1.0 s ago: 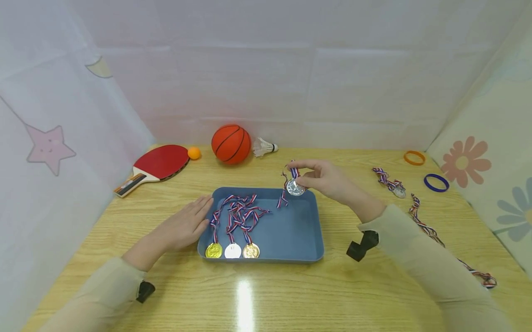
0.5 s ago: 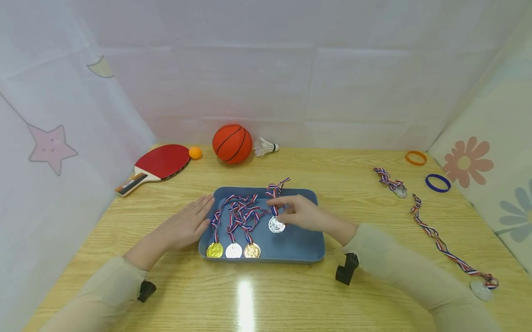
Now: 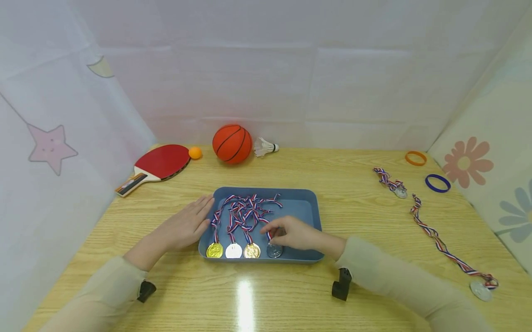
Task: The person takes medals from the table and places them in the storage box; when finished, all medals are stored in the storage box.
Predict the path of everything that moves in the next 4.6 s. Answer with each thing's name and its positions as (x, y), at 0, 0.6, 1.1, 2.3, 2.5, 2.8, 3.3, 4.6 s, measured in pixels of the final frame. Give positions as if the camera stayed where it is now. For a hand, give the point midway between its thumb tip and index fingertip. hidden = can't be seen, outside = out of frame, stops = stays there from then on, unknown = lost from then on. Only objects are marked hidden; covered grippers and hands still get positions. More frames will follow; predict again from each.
silver medal with striped ribbon: (400, 191) (400, 191) (400, 191) (400, 191) (400, 191) (400, 191) (401, 191) (397, 180)
right hand: (259, 239) (259, 242) (258, 244) (323, 200) (355, 186) (382, 182) (390, 189) (393, 174)

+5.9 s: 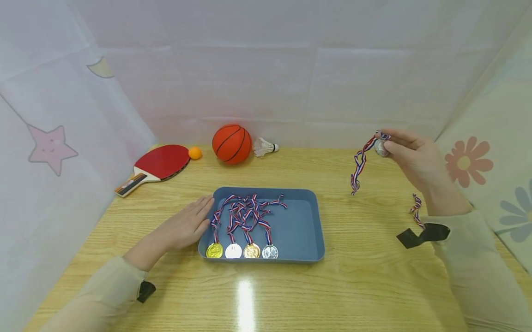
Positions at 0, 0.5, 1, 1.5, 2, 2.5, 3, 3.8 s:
silver medal with striped ribbon: (382, 147) (345, 152) (305, 184) (293, 221) (289, 250) stops
right hand: (377, 137) (337, 141) (295, 176) (283, 214) (279, 243) (278, 248) (279, 250) (328, 214)

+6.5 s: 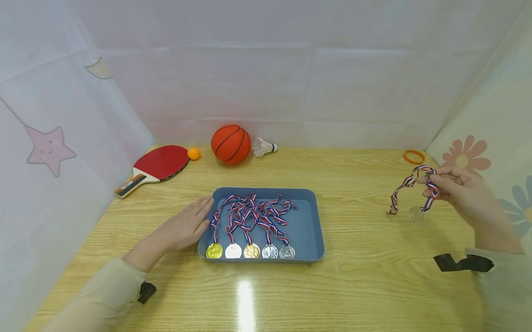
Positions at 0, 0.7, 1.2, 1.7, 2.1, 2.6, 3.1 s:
silver medal with long striped ribbon: (416, 215) (362, 208) (333, 222) (311, 248) stops
right hand: (424, 179) (362, 168) (322, 186) (297, 218) (296, 221) (298, 218) (292, 216)

